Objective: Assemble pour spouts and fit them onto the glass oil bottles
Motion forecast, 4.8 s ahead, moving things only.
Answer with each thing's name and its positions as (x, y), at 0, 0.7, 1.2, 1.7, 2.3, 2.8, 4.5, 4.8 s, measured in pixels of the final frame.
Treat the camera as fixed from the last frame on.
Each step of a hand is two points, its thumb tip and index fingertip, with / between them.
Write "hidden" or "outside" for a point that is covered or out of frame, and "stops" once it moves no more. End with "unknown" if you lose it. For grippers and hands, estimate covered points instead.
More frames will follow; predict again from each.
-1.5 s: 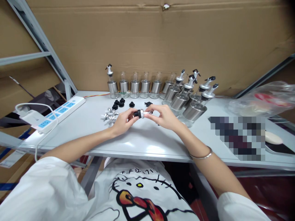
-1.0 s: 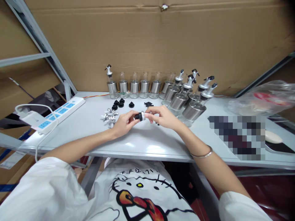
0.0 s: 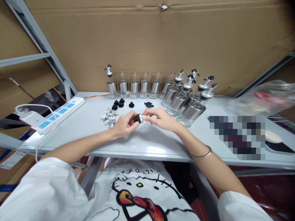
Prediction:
left hand: (139, 123)/(136, 120) (140, 119)/(134, 120) (140, 117)/(133, 115) (139, 117)/(135, 119) (141, 121)/(136, 120) (142, 123)/(136, 120) (139, 125)/(135, 116) (140, 124)/(136, 115)
right hand: (141, 118)/(144, 121) (142, 117)/(142, 119) (142, 117)/(141, 112) (141, 118)/(138, 115) (144, 121)/(140, 116) (145, 123)/(140, 118) (145, 125)/(139, 121) unknown

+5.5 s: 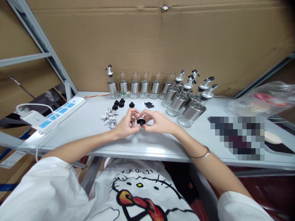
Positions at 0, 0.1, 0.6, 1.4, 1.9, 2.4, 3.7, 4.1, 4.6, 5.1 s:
left hand: (140, 127)/(138, 115) (140, 126)/(138, 115) (141, 126)/(138, 116) (141, 124)/(142, 116) (142, 127)/(142, 120) (140, 127)/(141, 121) (142, 122)/(146, 116) stops
right hand: (145, 127)/(139, 121) (144, 127)/(139, 121) (144, 127)/(143, 120) (144, 123)/(145, 117) (148, 116)/(148, 114) (154, 111)/(152, 106) (147, 109)/(148, 110) (148, 106)/(151, 111) stops

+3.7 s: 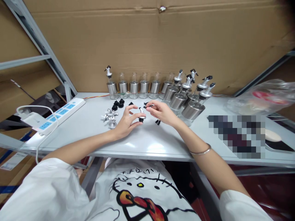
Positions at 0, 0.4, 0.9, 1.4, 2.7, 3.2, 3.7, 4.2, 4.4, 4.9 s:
silver pour spout with black stopper: (141, 115) (143, 117) (143, 118) (143, 117) (145, 124) (142, 117) stops
small black spout lever: (146, 107) (145, 108) (145, 110) (144, 109) (147, 116) (142, 110) stops
left hand: (142, 122)/(145, 116) (142, 124)/(146, 119) (143, 125)/(146, 118) (142, 125)/(146, 117) (142, 131)/(147, 125) (142, 125)/(144, 117) stops
right hand: (146, 109)/(148, 110) (147, 106)/(150, 110) (146, 107)/(149, 112) (147, 107)/(150, 111) (150, 119)/(142, 121) (144, 114)/(143, 114) (144, 113)/(147, 120) (146, 113)/(148, 119) stops

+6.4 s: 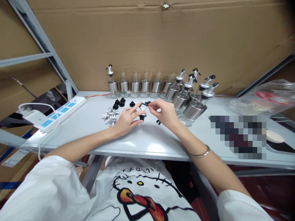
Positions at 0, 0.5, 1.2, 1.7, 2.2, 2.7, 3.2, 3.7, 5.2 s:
silver pour spout with black stopper: (142, 113) (143, 113) (142, 113) (142, 113) (142, 115) (141, 117) (142, 117) (142, 117) (145, 124)
small black spout lever: (144, 104) (144, 104) (144, 105) (144, 105) (143, 108) (142, 110) (128, 112) (128, 112) (141, 116)
left hand: (143, 122)/(145, 113) (143, 122)/(145, 113) (143, 122)/(145, 112) (143, 122)/(145, 113) (142, 123)/(144, 114) (141, 125)/(143, 116) (143, 124)/(146, 116) (140, 123)/(146, 118) (141, 115)/(136, 112)
right hand: (150, 108)/(148, 109) (150, 108)/(148, 109) (150, 108)/(148, 111) (149, 110)/(148, 112) (146, 113)/(144, 112) (142, 118)/(143, 116) (147, 109)/(148, 114) (144, 114)/(142, 111) (142, 118)/(142, 121)

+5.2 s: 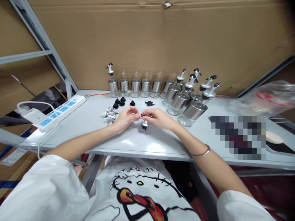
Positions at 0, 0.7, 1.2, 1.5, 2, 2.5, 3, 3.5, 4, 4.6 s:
silver pour spout with black stopper: (145, 123) (144, 118) (144, 116) (144, 116) (142, 114) stops
small black spout lever: (142, 115) (147, 105) (143, 109) (143, 108) (142, 107) (143, 106) (142, 107) stops
left hand: (142, 115)/(137, 112) (146, 120)/(142, 108) (145, 117)/(141, 107) (145, 117)/(141, 107) (141, 113)/(140, 106) (140, 111)/(140, 105) (141, 111)/(138, 106) (141, 113)/(137, 108) (141, 113)/(138, 104) (141, 114)/(140, 104)
right hand: (142, 117)/(142, 120) (148, 107)/(146, 109) (146, 109)/(142, 110) (145, 109)/(142, 109) (145, 111)/(140, 106) (145, 111)/(140, 106) (142, 118)/(139, 106) (143, 117)/(138, 110) (143, 116)/(140, 110) (143, 117)/(142, 112)

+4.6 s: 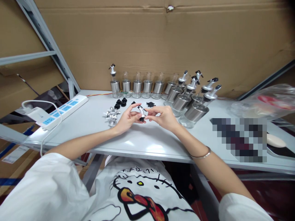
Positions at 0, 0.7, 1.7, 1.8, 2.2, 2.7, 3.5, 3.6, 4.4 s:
silver pour spout with black stopper: (142, 115) (142, 115) (141, 113) (142, 114) (144, 111) (144, 116) (148, 120) stops
small black spout lever: (142, 109) (141, 109) (139, 109) (139, 110) (141, 108) (141, 112) (142, 118) stops
left hand: (143, 114)/(141, 104) (143, 115)/(141, 102) (143, 114)/(136, 108) (144, 115)/(136, 108) (141, 111)/(138, 109) (138, 115)/(138, 112) (144, 122)/(138, 122) stops
right hand: (144, 117)/(144, 113) (145, 117)/(142, 114) (143, 117)/(144, 113) (142, 120)/(144, 112) (147, 117)/(144, 109) (142, 123)/(142, 114) (147, 120)/(150, 124) (146, 121)/(151, 124) (145, 125)/(146, 124)

